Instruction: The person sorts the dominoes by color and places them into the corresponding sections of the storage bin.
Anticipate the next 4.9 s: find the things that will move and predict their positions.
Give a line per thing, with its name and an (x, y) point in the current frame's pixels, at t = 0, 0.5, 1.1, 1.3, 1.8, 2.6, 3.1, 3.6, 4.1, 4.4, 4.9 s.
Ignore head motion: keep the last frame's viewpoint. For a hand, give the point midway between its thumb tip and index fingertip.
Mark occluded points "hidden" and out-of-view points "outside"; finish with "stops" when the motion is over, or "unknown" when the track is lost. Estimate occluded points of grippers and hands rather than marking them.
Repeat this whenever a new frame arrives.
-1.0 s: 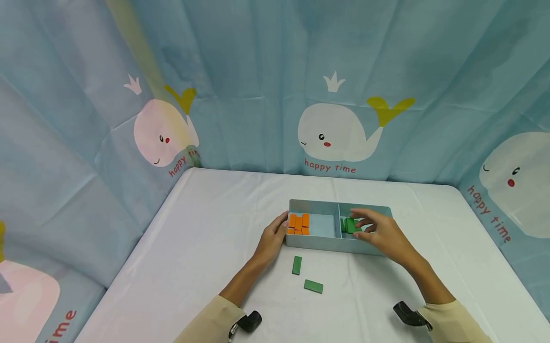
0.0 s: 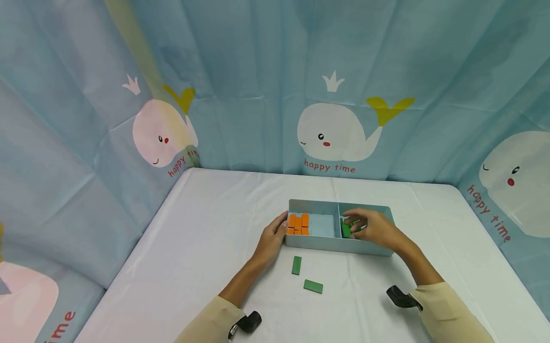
right hand: (342, 227) (342, 230) (347, 224) (349, 224) (349, 225) (336, 249) (324, 269) (317, 279) (313, 287) (309, 289) (301, 290)

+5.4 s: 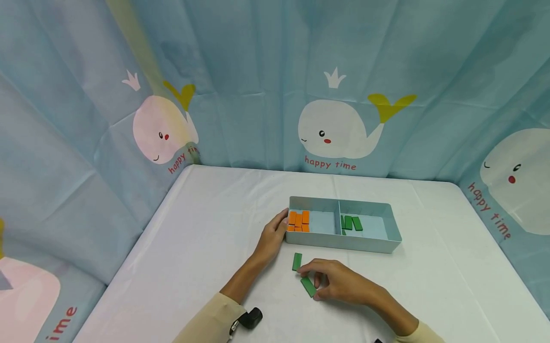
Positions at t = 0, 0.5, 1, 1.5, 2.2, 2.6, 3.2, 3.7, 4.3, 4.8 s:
green domino: (308, 286) (311, 284) (324, 270) (339, 257) (351, 240) (358, 229) (359, 225) (357, 224) (356, 226) (353, 229)
right hand: (301, 289) (303, 284) (317, 270) (333, 258) (346, 237) (353, 226) (355, 222) (352, 222) (350, 224) (348, 226)

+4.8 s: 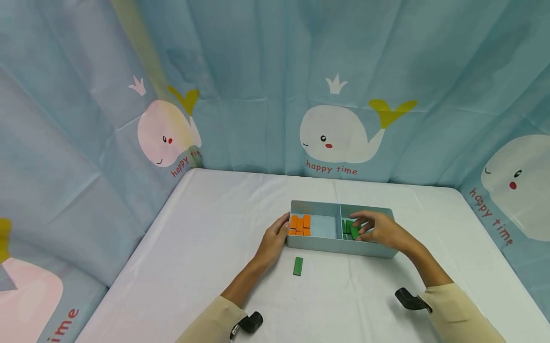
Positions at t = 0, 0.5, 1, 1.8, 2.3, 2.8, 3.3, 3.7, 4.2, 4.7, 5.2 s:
right hand: (349, 230) (351, 228) (355, 223) (351, 231) (340, 243) (324, 256) (312, 259) (304, 261) (296, 264) (290, 266) (289, 268)

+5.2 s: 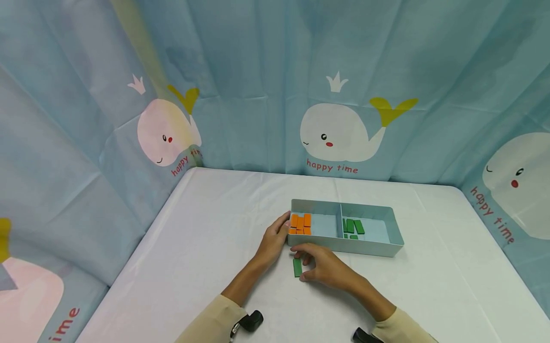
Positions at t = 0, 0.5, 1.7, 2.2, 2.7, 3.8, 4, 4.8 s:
green domino: (297, 268) (299, 268) (324, 256) (340, 249) (354, 239) (367, 226) (366, 226) hidden
right hand: (290, 267) (291, 267) (319, 255) (336, 248) (350, 238) (363, 223) (363, 223) unknown

